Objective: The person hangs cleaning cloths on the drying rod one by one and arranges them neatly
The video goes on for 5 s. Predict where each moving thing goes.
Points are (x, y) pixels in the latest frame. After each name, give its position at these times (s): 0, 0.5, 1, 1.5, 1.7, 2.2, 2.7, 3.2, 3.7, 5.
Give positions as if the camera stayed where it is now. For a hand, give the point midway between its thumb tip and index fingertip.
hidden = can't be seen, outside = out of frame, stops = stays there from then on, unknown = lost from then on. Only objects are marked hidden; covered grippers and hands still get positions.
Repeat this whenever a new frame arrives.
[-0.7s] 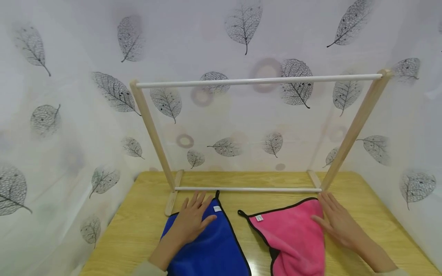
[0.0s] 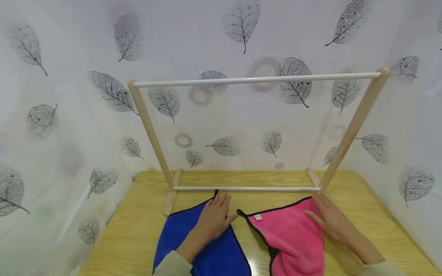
pink cleaning cloth: (295, 238) (295, 238) (295, 238) (295, 238) (295, 238) (294, 239) (294, 238) (292, 237) (288, 233) (279, 211)
left hand: (233, 206) (239, 214) (240, 210) (249, 212) (249, 214) (251, 217) (252, 221) (252, 211) (249, 201) (239, 178)
right hand: (308, 202) (306, 205) (306, 203) (308, 203) (308, 203) (307, 205) (307, 205) (308, 205) (309, 205) (338, 187)

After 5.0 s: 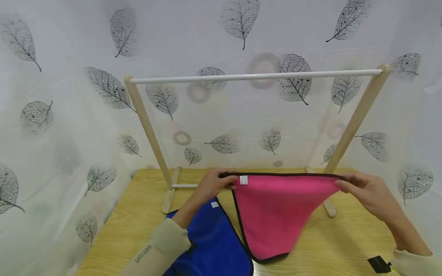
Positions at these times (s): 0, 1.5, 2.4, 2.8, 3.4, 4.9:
pink cleaning cloth: (278, 209) (285, 183) (286, 171) (289, 163) (296, 154) (304, 112)
left hand: (238, 176) (234, 150) (235, 138) (236, 131) (240, 119) (250, 74)
right hand: (337, 185) (353, 164) (355, 150) (357, 143) (368, 122) (381, 71)

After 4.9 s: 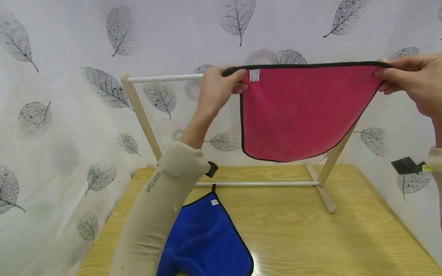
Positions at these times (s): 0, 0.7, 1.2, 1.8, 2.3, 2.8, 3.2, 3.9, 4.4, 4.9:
pink cleaning cloth: (301, 109) (302, 92) (306, 91) (303, 92) (303, 99) (302, 99) (302, 100) (304, 97) stops
left hand: (246, 71) (246, 50) (247, 45) (247, 53) (241, 50) (251, 70) (250, 67) (252, 70) stops
right hand: (379, 66) (380, 41) (380, 34) (374, 44) (367, 49) (361, 62) (363, 65) (361, 68) (367, 67) (368, 64)

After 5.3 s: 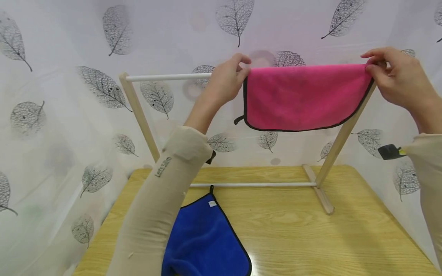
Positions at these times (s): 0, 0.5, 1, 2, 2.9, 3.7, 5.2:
left hand: (251, 68) (251, 72) (251, 70) (251, 69) (251, 64) (216, 86) (169, 170)
right hand: (366, 63) (366, 68) (367, 64) (369, 65) (366, 64) (365, 86) (286, 162)

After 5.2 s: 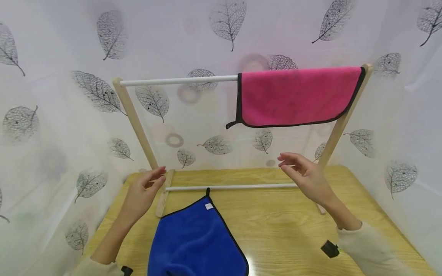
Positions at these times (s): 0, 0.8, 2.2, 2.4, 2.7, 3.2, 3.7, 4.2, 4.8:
blue cleaning cloth: (197, 243) (197, 243) (197, 243) (198, 241) (198, 241) (210, 242) (218, 243) stops
left hand: (165, 173) (162, 200) (169, 221) (170, 221) (172, 221) (176, 221) (187, 220) (189, 217) (193, 214)
right hand: (281, 163) (249, 196) (218, 221) (218, 224) (219, 226) (235, 232) (247, 232) (240, 206) (239, 213)

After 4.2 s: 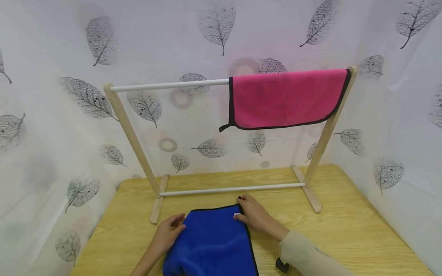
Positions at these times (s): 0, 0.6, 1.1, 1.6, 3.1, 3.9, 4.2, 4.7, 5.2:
blue cleaning cloth: (212, 245) (213, 246) (218, 245) (226, 246) (223, 246) (218, 245) stops
left hand: (184, 222) (188, 219) (194, 218) (207, 228) (199, 226) (184, 219) (180, 217) (175, 225) (174, 225)
right hand: (235, 208) (235, 216) (240, 216) (245, 216) (247, 217) (250, 216) (250, 215) (249, 211) (251, 211)

